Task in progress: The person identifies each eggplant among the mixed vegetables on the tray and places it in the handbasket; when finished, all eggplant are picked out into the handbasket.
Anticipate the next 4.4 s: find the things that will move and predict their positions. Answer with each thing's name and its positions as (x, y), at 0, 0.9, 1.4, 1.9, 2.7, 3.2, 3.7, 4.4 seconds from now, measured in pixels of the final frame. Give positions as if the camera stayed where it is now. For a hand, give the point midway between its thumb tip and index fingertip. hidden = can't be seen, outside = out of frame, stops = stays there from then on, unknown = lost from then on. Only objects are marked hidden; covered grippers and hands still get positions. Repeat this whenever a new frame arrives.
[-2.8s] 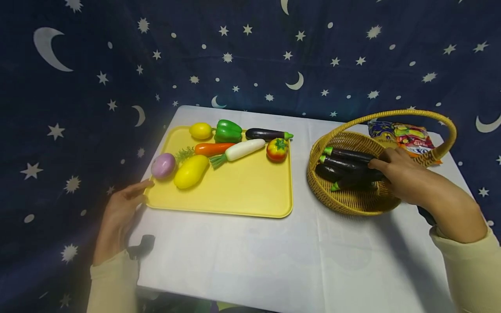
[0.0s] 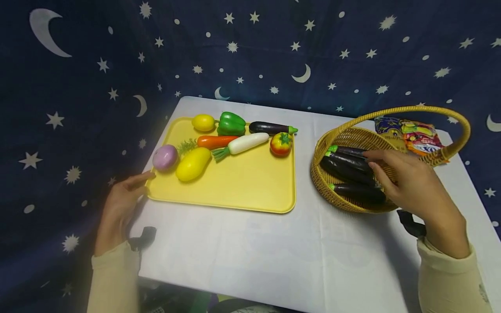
dark purple eggplant: (271, 129) (271, 129) (257, 131) (258, 130) (255, 118) (330, 140) (366, 145) (352, 127)
right hand: (368, 160) (263, 108) (279, 125) (284, 128) (293, 110) (372, 131) (408, 144) (380, 127)

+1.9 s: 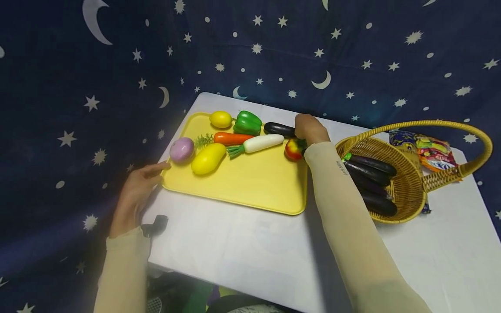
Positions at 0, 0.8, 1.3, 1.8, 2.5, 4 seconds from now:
dark purple eggplant: (283, 130) (300, 118) (373, 143) (394, 153) (378, 135) (376, 155)
right hand: (301, 132) (317, 114) (400, 139) (430, 156) (400, 138) (393, 156)

